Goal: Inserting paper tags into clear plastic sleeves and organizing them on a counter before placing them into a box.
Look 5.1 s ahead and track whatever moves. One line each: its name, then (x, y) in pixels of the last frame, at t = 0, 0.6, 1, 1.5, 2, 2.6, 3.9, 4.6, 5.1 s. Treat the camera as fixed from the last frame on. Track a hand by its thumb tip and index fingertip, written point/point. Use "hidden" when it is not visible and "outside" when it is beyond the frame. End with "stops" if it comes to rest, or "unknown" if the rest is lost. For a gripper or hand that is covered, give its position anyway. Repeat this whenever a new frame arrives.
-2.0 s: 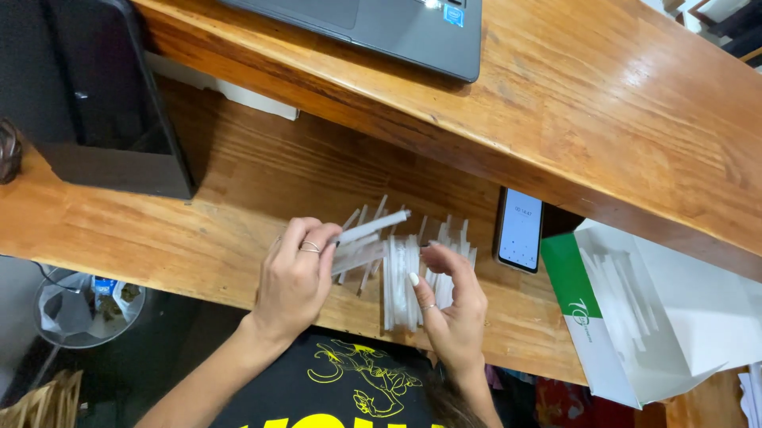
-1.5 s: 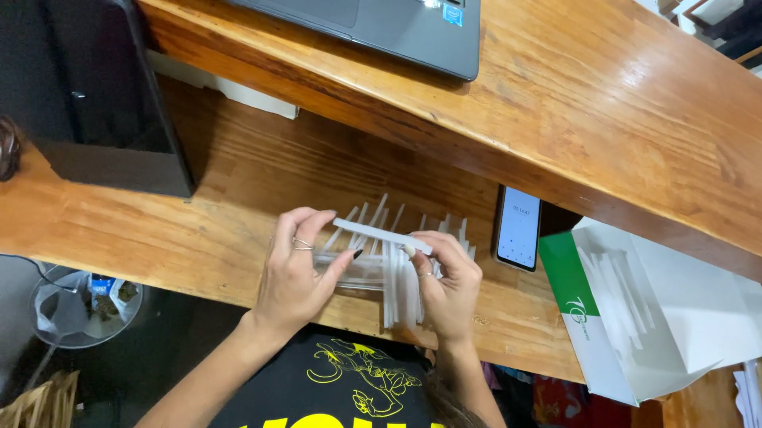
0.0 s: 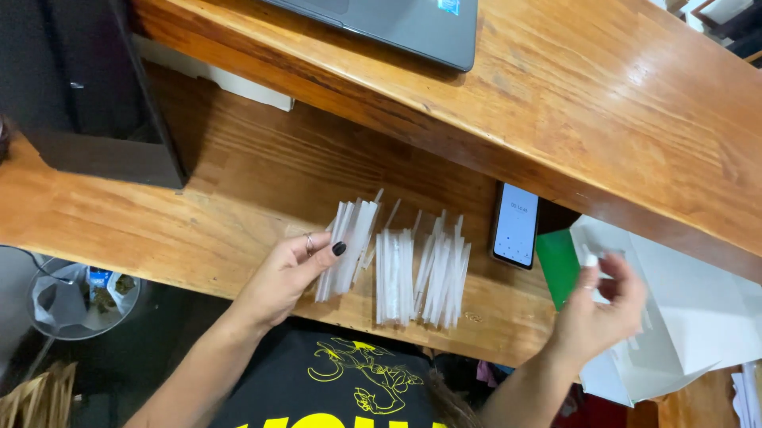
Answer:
clear plastic sleeve: (350, 247) (395, 273) (479, 299) (628, 281) hidden hidden hidden hidden hidden
clear plastic sleeve: (339, 250) (382, 282) (363, 253) (354, 251) (358, 251) (435, 278) hidden hidden hidden
clear plastic sleeve: hidden hidden hidden hidden hidden hidden (378, 264) (410, 302) (676, 292)
left hand: (339, 251)/(357, 241) (379, 299)/(387, 266) (366, 274)/(365, 235) (345, 252)/(362, 240) (352, 257)/(360, 240) (378, 296)/(378, 255) (389, 276)/(400, 284) (376, 328)/(392, 251) (338, 269)/(330, 225)
right hand: (594, 265)/(608, 254) (403, 276)/(405, 268) (487, 303)/(496, 297) (650, 294)/(656, 287) (608, 274)/(618, 269) (442, 297)/(453, 283) (610, 293)/(622, 289) (439, 310)/(442, 298) (671, 316)/(683, 320)

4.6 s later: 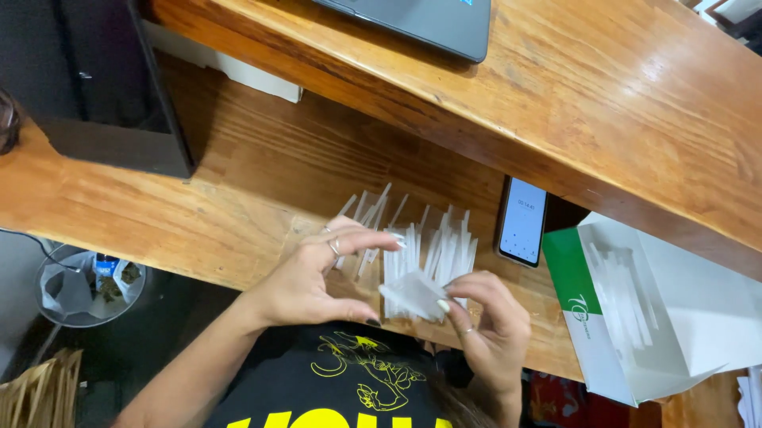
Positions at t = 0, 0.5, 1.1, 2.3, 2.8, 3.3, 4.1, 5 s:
clear plastic sleeve: (414, 295) (683, 289) (633, 287) hidden hidden hidden hidden hidden
clear plastic sleeve: (348, 214) (342, 223) (331, 226) (473, 277) (616, 292) (675, 305) hidden hidden
clear plastic sleeve: hidden (358, 227) (358, 227) (362, 224) (352, 221) (354, 218) (431, 293) (646, 299)
left hand: (381, 320)/(397, 242) (342, 260)/(335, 217) (319, 244)/(322, 214) (377, 272)/(353, 231) (336, 237)/(340, 231) (319, 236)/(326, 228) (395, 309)/(404, 302) (350, 238)/(351, 226)
right hand: (443, 303)/(446, 291) (678, 313)/(690, 317) (650, 313)/(656, 300) (469, 288)/(470, 270) (616, 293)/(626, 300) (686, 316)/(700, 302) (420, 307)/(416, 295) (669, 316)/(674, 309)

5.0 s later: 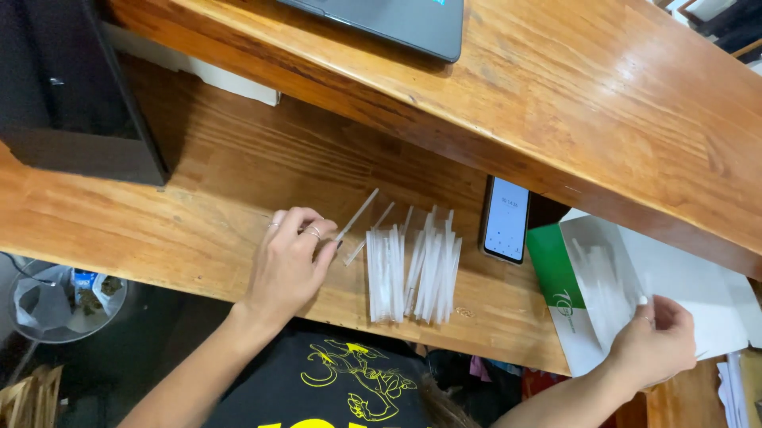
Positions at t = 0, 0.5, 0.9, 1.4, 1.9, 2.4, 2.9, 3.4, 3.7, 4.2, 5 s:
clear plastic sleeve: (362, 226) (362, 224) (359, 222) (356, 227) (337, 205) (473, 301) (637, 291) (658, 295) hidden hidden hidden
clear plastic sleeve: hidden hidden hidden hidden hidden hidden hidden (379, 267) (364, 257) (364, 274) (381, 300)
left hand: (333, 241)/(335, 229) (350, 244)/(325, 217) (340, 237)/(324, 230) (347, 261)/(332, 214) (314, 238)/(295, 212) (374, 340)/(392, 285) (372, 293)/(398, 292) (372, 276)/(392, 265) (358, 266)/(369, 230) (364, 291)/(362, 245) (379, 325)/(389, 280)
right hand: (650, 307)/(655, 300) (613, 285)/(616, 285) (498, 272)/(498, 271) (458, 278)/(456, 272) (446, 289)/(448, 277) (501, 306)/(500, 303) (649, 301)/(662, 282) (674, 299)/(686, 288) (621, 284)/(632, 270) (373, 314)/(383, 277) (379, 312)/(399, 275)

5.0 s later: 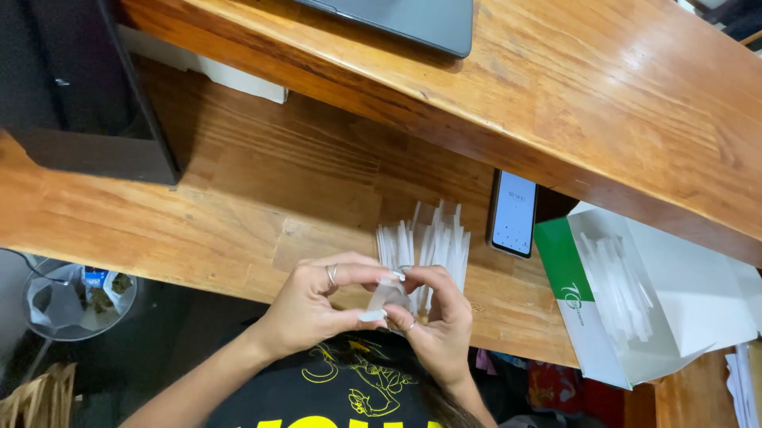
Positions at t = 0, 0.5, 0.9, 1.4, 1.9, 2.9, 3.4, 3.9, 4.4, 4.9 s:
clear plastic sleeve: (386, 297) (411, 290) (669, 270) (618, 278) hidden hidden hidden hidden hidden hidden
clear plastic sleeve: hidden hidden hidden (384, 263) (365, 230) (391, 256) (385, 276) (544, 244) (609, 268) hidden
clear plastic sleeve: hidden hidden hidden hidden (362, 234) (383, 256) (375, 275) (331, 246) (350, 256) (379, 273)
left hand: (385, 321)/(393, 277) (382, 324)/(392, 256) (378, 294)/(413, 279) (379, 268)/(399, 269) (360, 253)/(367, 216) (372, 265)/(370, 227) (384, 294)/(390, 259) (335, 253)/(345, 239) (352, 265)/(354, 243) (385, 285)/(381, 278)
right hand: (385, 309)/(403, 272) (435, 296)/(440, 286) (670, 296)/(684, 293) (635, 295)/(643, 290) (569, 261)/(576, 256) (394, 289)/(405, 271) (379, 303)/(388, 294) (536, 277)/(545, 272) (614, 296)/(609, 293) (402, 313)/(412, 275)

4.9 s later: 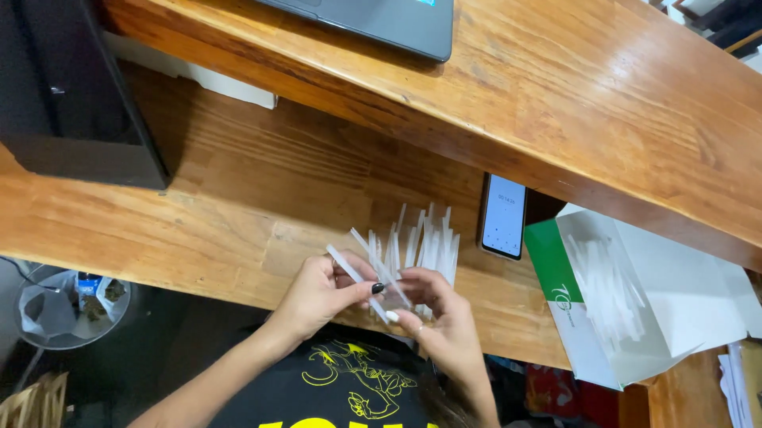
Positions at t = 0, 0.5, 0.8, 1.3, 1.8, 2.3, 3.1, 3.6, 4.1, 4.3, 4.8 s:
clear plastic sleeve: (370, 276) (558, 266) (624, 289) hidden hidden hidden hidden hidden hidden hidden hidden
clear plastic sleeve: hidden hidden hidden (371, 268) (375, 271) (371, 258) (463, 274) (655, 299) hidden hidden hidden
clear plastic sleeve: hidden hidden hidden hidden hidden (365, 262) (358, 251) (358, 250) (367, 242) (380, 288) (532, 309)
left hand: (376, 288)/(372, 281) (358, 299)/(394, 282) (349, 300)/(391, 281) (358, 275)/(377, 272) (361, 280)/(385, 272) (354, 277)/(367, 242) (352, 273)/(354, 249) (344, 267)/(335, 244) (334, 268)/(344, 245) (355, 297)/(374, 283) (355, 240)/(364, 239)
right hand: (393, 315)/(402, 277) (575, 291)/(590, 296) (641, 312)/(653, 305) (613, 296)/(612, 297) (385, 315)/(387, 298) (412, 298)/(429, 266) (466, 278)/(471, 271) (664, 302)/(670, 295) (592, 279)/(612, 271) (429, 310)/(437, 257) (531, 311)/(524, 299)

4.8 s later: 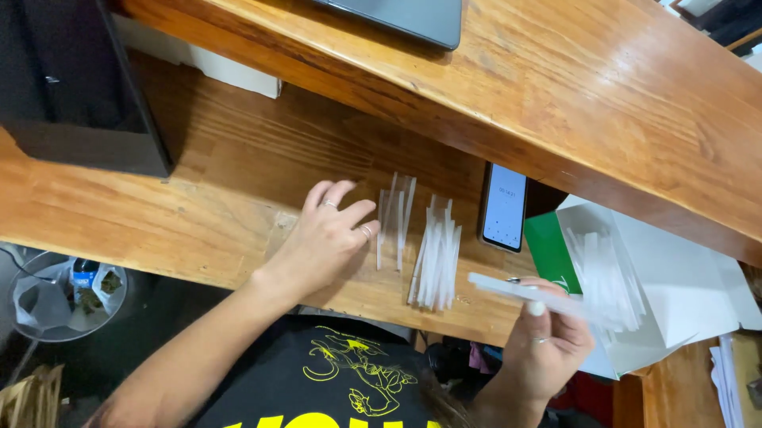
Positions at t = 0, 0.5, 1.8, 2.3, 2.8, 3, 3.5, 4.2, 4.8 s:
clear plastic sleeve: (536, 298) (619, 300) hidden hidden hidden hidden hidden hidden hidden
clear plastic sleeve: (389, 231) (388, 233) (381, 260) (535, 265) (627, 271) (644, 271) (641, 267) (613, 263) hidden
clear plastic sleeve: (399, 209) (399, 209) (399, 209) (399, 209) (382, 214) (379, 214) (376, 217) (380, 224) (452, 277)
left hand: (360, 230)/(369, 230) (376, 256)/(400, 243) (366, 285)/(387, 248) (371, 232)/(394, 215) (367, 221)/(381, 217) (367, 212)/(383, 206) (332, 203)/(358, 208) (362, 244)/(366, 235) (409, 314)/(419, 274)
right hand: (535, 300)/(528, 288) (604, 300)/(619, 298) (422, 287)/(421, 249) (532, 291)/(541, 288) (635, 307)/(659, 302) (650, 311)/(676, 306) (647, 304)/(668, 299) (626, 301)/(648, 298) (453, 294)/(453, 280)

